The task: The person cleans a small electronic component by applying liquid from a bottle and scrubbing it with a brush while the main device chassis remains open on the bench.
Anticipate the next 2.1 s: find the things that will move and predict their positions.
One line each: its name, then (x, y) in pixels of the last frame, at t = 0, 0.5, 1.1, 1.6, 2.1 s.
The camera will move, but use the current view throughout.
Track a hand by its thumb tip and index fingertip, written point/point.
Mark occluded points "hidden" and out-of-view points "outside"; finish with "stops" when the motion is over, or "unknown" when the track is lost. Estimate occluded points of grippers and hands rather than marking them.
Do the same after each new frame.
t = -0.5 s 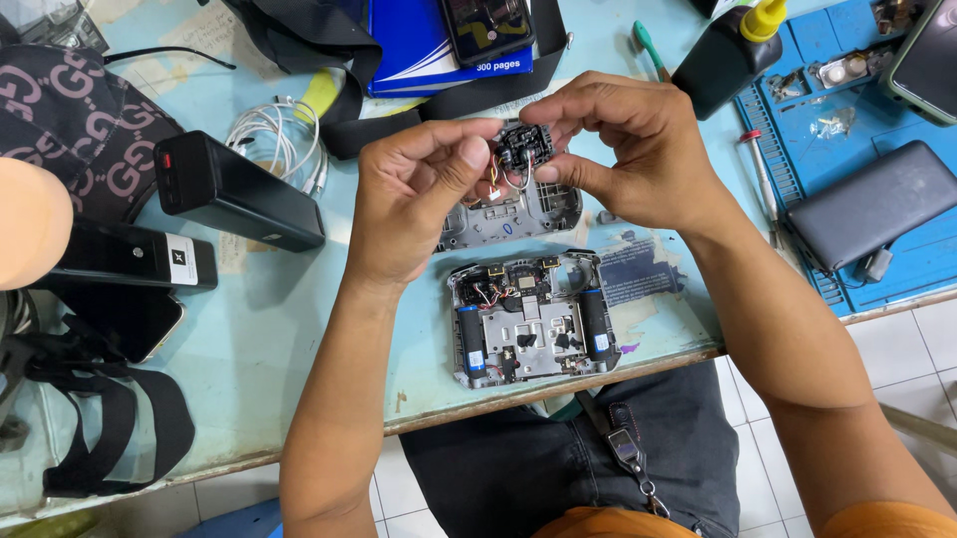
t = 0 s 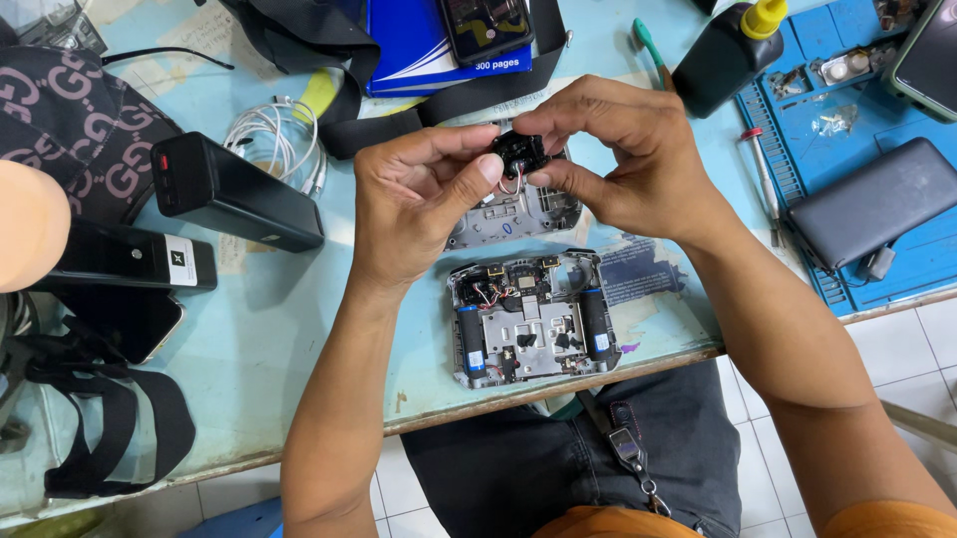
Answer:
small black electronic component with wires: (517, 154) (516, 151) (522, 148) (519, 134) (523, 141)
left hand: (493, 166)/(495, 131) (489, 172)/(491, 124) (517, 179)/(503, 124) (500, 159)/(499, 128) (510, 170)/(506, 127)
right hand: (532, 179)/(525, 127) (530, 174)/(527, 119) (541, 176)/(531, 130) (529, 164)/(531, 109) (530, 162)/(536, 105)

